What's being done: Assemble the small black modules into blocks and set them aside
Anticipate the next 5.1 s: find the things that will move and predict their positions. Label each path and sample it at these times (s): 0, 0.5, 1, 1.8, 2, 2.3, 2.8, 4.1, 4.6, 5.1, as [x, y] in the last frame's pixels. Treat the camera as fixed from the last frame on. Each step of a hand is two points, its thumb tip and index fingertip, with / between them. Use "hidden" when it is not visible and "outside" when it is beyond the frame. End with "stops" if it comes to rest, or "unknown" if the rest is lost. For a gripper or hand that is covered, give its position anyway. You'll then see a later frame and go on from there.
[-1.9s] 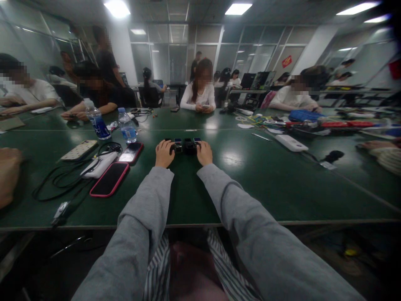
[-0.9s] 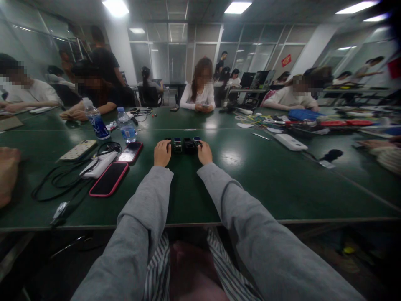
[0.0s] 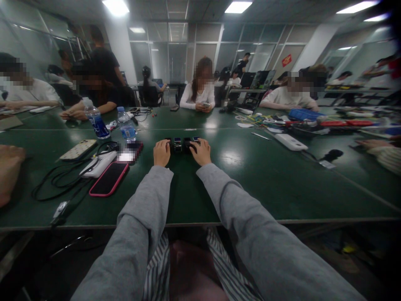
left hand: [168, 144]/[170, 141] [168, 144]/[171, 142] [170, 146]/[169, 142] [167, 143]/[167, 140] [168, 143]/[167, 140] [167, 143]/[167, 141] [167, 143]/[167, 141] [158, 147]/[162, 137] [159, 152]/[161, 149] [159, 153]/[161, 149]
right hand: [192, 147]/[192, 143] [190, 148]/[189, 144] [197, 147]/[200, 141] [190, 148]/[190, 142] [190, 150]/[187, 145] [191, 150]/[187, 144] [192, 150]/[187, 144] [207, 144]/[210, 137] [203, 144]/[201, 142] [199, 144]/[202, 142]

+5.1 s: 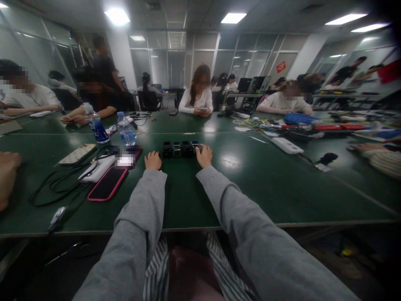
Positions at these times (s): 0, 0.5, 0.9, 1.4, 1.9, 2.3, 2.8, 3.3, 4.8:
right hand: [198, 148]/[200, 145] [195, 152]/[199, 146] [195, 152]/[198, 146] [194, 153]/[198, 147] [195, 153]/[198, 147] [195, 152]/[199, 147] [189, 153]/[188, 146] [187, 154]/[187, 149] [196, 148]/[198, 141]

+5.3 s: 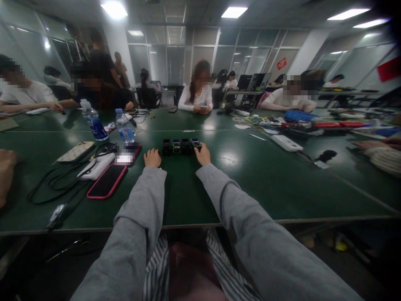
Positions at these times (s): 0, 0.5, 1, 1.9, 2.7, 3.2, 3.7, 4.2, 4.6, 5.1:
black and silver module block: [195, 145] [195, 145] [195, 145] [195, 145] [195, 145] [195, 144] [195, 145] [196, 145] [196, 145] [276, 162]
right hand: [196, 148]/[200, 143] [195, 149]/[198, 144] [195, 149]/[198, 145] [195, 149]/[199, 145] [195, 149]/[198, 145] [194, 150]/[199, 145] [194, 150]/[199, 145] [195, 150]/[199, 145] [197, 151]/[201, 145] [273, 168]/[280, 164]

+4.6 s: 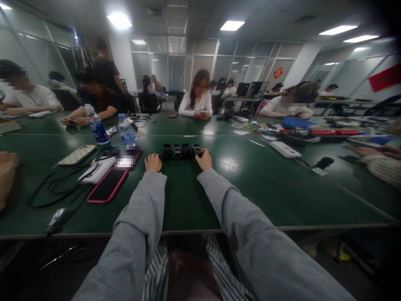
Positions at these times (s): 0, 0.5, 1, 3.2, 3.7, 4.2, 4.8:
black module block: [186, 151] [186, 151] [186, 151] hidden [242, 165] [190, 150] [190, 151]
black and silver module block: [197, 150] [275, 168] [313, 182] hidden hidden hidden hidden
right hand: [197, 156]/[201, 151] [271, 174]/[279, 170] unknown

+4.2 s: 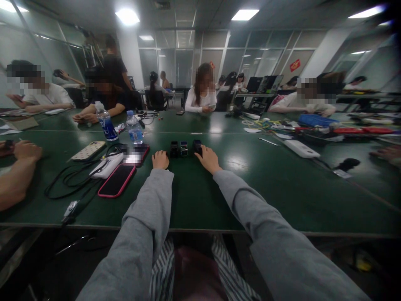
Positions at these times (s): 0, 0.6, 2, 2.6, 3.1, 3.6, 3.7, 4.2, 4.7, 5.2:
black and silver module block: [184, 149] [184, 149] [184, 149] [185, 149] [186, 149] [187, 149] [186, 149] [189, 150] [192, 154] [191, 153]
left hand: [166, 156]/[167, 153] [166, 156]/[167, 153] [171, 148]/[171, 143] [178, 154]/[178, 147] [180, 154]/[180, 148] [178, 151]/[180, 149] [178, 151]/[180, 149] [177, 151]/[179, 149] [173, 151]/[175, 145] [172, 152]/[179, 149]
right hand: [196, 153]/[201, 147] [197, 154]/[201, 147] [196, 155]/[197, 144] [196, 157]/[196, 147] [194, 157]/[194, 145] [190, 160]/[187, 151] [190, 160]/[187, 151] [190, 157]/[189, 154] [190, 158]/[192, 149] [191, 160]/[191, 151]

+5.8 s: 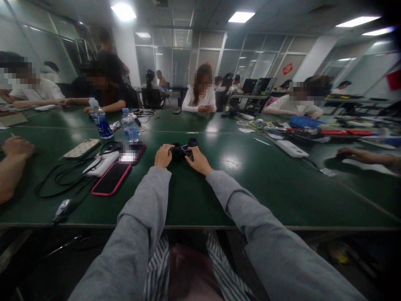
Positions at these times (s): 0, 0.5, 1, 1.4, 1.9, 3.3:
black and silver module block: [187, 151] [188, 151] [188, 152] [188, 152] [190, 153] [352, 197]
right hand: [187, 157]/[188, 148] [187, 154]/[190, 147] [187, 158]/[188, 148] [188, 158]/[188, 148] [191, 160]/[191, 149] [281, 158]/[295, 148]

